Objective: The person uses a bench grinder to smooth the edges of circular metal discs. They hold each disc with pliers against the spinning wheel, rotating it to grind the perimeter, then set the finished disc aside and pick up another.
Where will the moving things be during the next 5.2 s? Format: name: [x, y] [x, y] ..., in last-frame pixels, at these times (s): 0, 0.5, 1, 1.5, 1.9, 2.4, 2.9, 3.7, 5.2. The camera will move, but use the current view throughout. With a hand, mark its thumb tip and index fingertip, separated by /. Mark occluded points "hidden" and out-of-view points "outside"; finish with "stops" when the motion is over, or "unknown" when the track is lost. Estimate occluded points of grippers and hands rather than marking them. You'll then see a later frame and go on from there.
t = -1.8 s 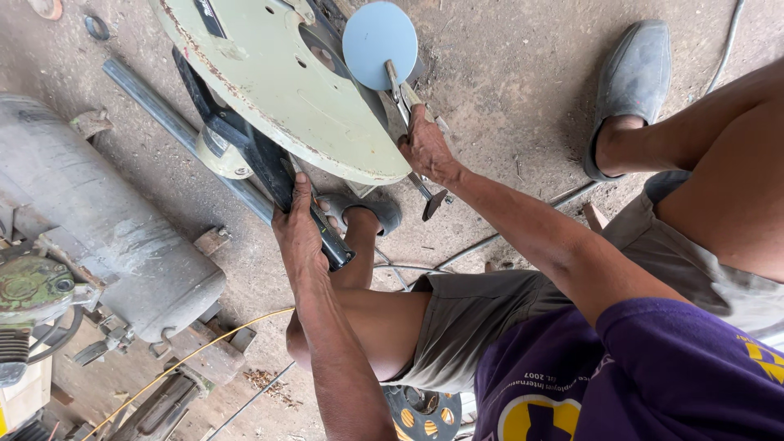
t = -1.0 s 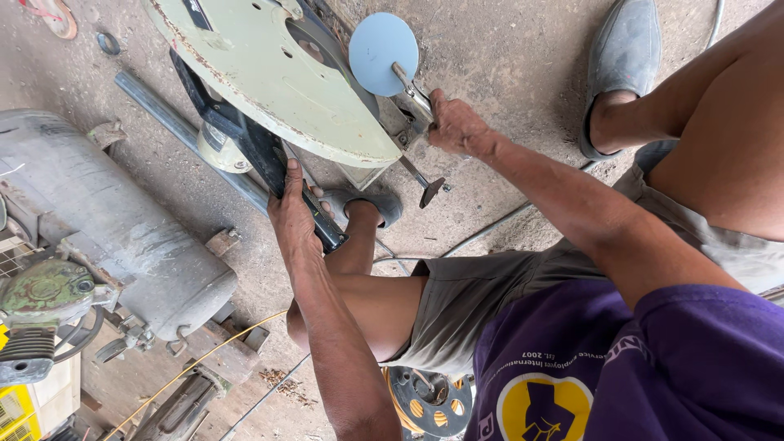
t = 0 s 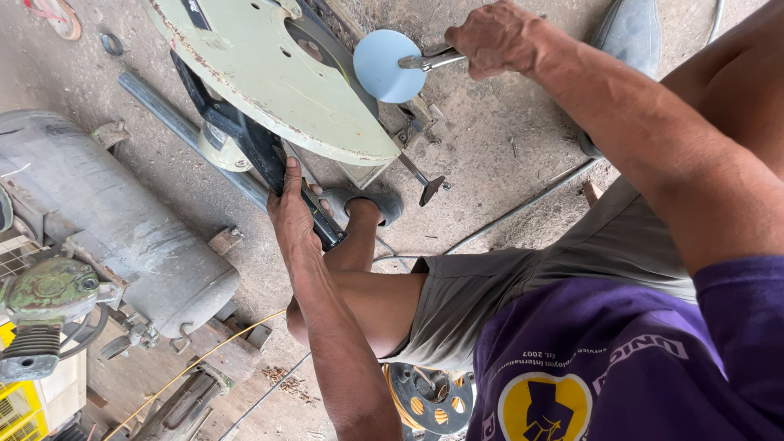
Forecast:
light blue metal disc: [390, 66] [375, 27] [371, 36] [374, 42] [381, 51] [384, 57] [387, 61] [389, 62] [375, 77]
locking pliers: [440, 59] [401, 84] [395, 97] [405, 94] [418, 94] [434, 75] [439, 58] [421, 36] [419, 113]
right hand: [475, 61]/[469, 46] [407, 117]/[412, 101] [394, 123]/[405, 115] [409, 122]/[415, 113] [440, 127]/[439, 107] [467, 92]/[461, 77] [481, 64]/[472, 47] [463, 35]/[452, 14] [434, 147]/[443, 121]

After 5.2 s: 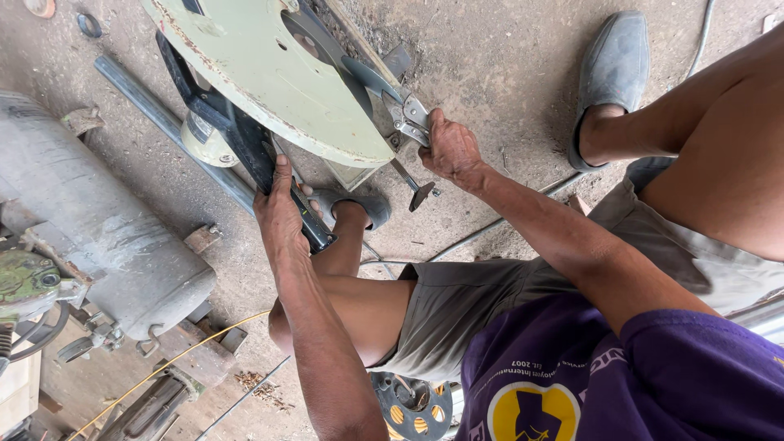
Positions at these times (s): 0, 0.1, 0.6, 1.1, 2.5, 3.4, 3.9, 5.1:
light blue metal disc: [370, 78] [371, 81] [384, 97] [418, 64] [384, 82] [358, 73] [381, 97] [359, 66]
locking pliers: [413, 118] [414, 120] [430, 120] [468, 111] [431, 120] [414, 118] [437, 126] [406, 102]
right hand: [427, 152]/[437, 127] [429, 153]/[438, 128] [454, 137]/[457, 119] [473, 131]/[478, 119] [427, 136]/[426, 120] [420, 147]/[423, 143] [446, 150]/[444, 140] [418, 133]/[428, 106]

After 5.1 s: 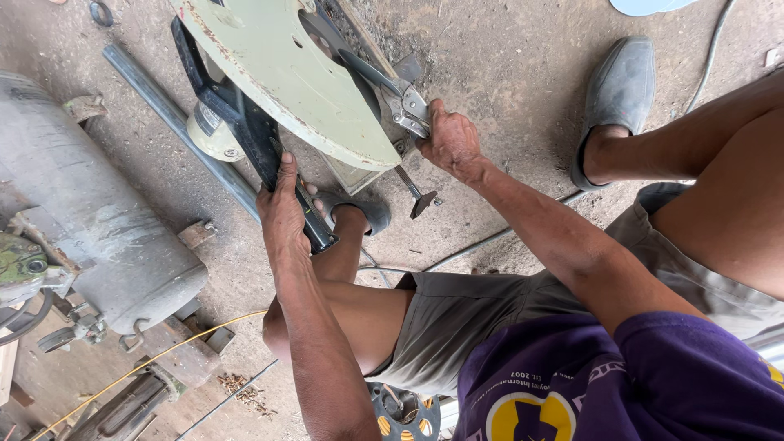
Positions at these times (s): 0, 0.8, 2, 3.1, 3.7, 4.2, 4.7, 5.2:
light blue metal disc: [369, 72] [406, 91] [391, 57] [390, 71] [383, 76] [390, 66] [384, 54] [380, 51]
locking pliers: [413, 111] [448, 100] [405, 116] [438, 87] [435, 69] [444, 86] [433, 104] [433, 88]
right hand: [424, 143]/[435, 117] [474, 110]/[479, 98] [417, 156]/[414, 102] [473, 94]/[435, 76] [489, 58]/[433, 59] [466, 113]/[443, 81] [437, 134]/[433, 114] [434, 116]/[435, 115]

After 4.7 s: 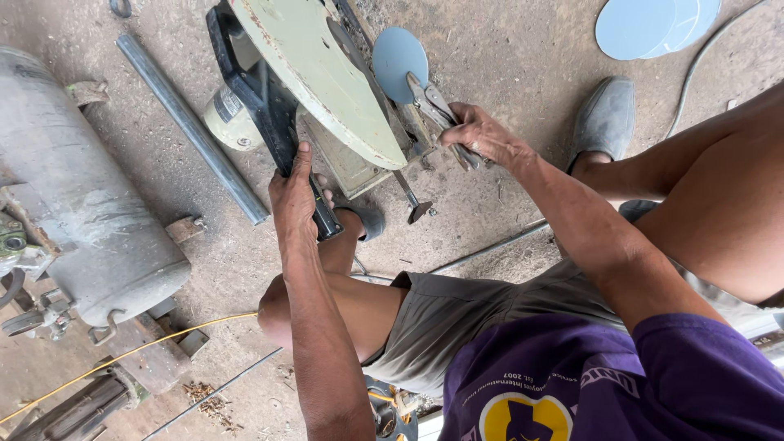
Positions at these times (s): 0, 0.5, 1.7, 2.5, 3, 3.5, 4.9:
light blue metal disc: [399, 65] [397, 62] [398, 63] [402, 72] [407, 59] [376, 3] [418, 99]
locking pliers: [440, 115] [441, 101] [441, 81] [441, 44] [441, 22] [417, 28] [463, 88]
pale green chop saw with black handle: [296, 88] [296, 81] [296, 72] [287, 57] [282, 50] [283, 51] [295, 102]
right hand: [441, 142]/[438, 125] [440, 125]/[440, 125] [461, 95]/[462, 90] [468, 37]/[470, 27] [463, 11]/[445, 1] [440, 54]/[422, 34] [512, 83]/[475, 80]

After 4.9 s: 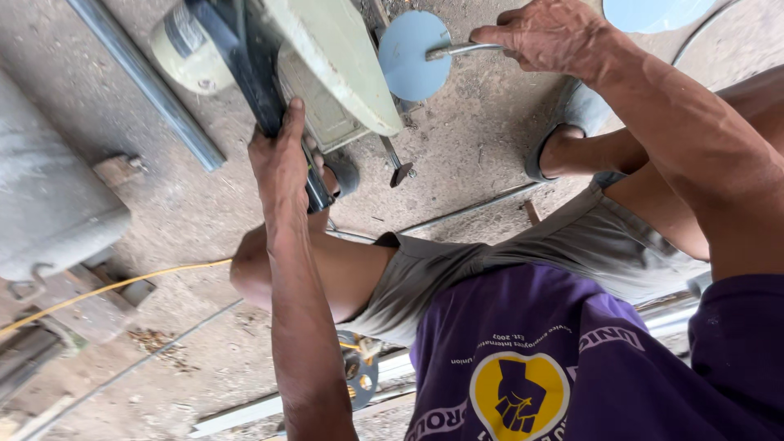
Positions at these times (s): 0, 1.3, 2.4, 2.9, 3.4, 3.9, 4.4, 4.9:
light blue metal disc: [415, 55] [496, 11] [375, 1] [384, 39] [396, 12] [383, 49] outside [388, 45]
locking pliers: [466, 49] [520, 126] [416, 29] [407, 52] [436, 48] [428, 86] [398, 42] [431, 74]
pale green chop saw with black handle: [284, 51] [268, 13] [265, 0] [275, 19] [274, 14] [267, 11] [271, 20] [270, 23]
left hand: [296, 97]/[300, 114] [308, 113]/[268, 118] [297, 107]/[278, 118] stops
right hand: [518, 52]/[480, 42] [501, 165]/[478, 117] [437, 43]/[433, 4] [445, 63]/[434, 38] [449, 71]/[450, 60] [432, 110]/[430, 91] [405, 76]/[405, 46] [454, 96]/[448, 65]

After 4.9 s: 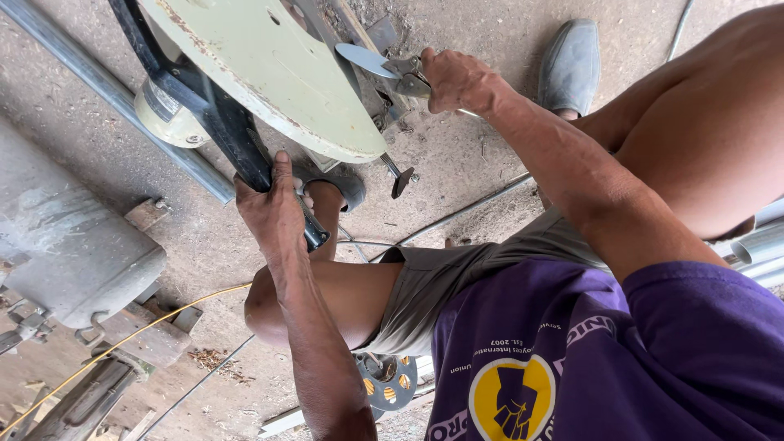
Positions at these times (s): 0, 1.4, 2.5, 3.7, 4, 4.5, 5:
light blue metal disc: [368, 60] [426, 9] hidden outside outside [356, 26] [372, 47]
locking pliers: [415, 80] [465, 85] [489, 149] [458, 94] [398, 77] [382, 92] [421, 85]
pale green chop saw with black handle: [241, 76] [260, 108] [337, 179] [247, 78] [241, 64] [231, 67] [238, 82]
right hand: [443, 98]/[432, 67] [450, 108]/[440, 90] [451, 135]/[450, 109] [442, 129]/[435, 103] [385, 92]/[400, 84] [378, 116]/[388, 104] [425, 116]/[428, 105]

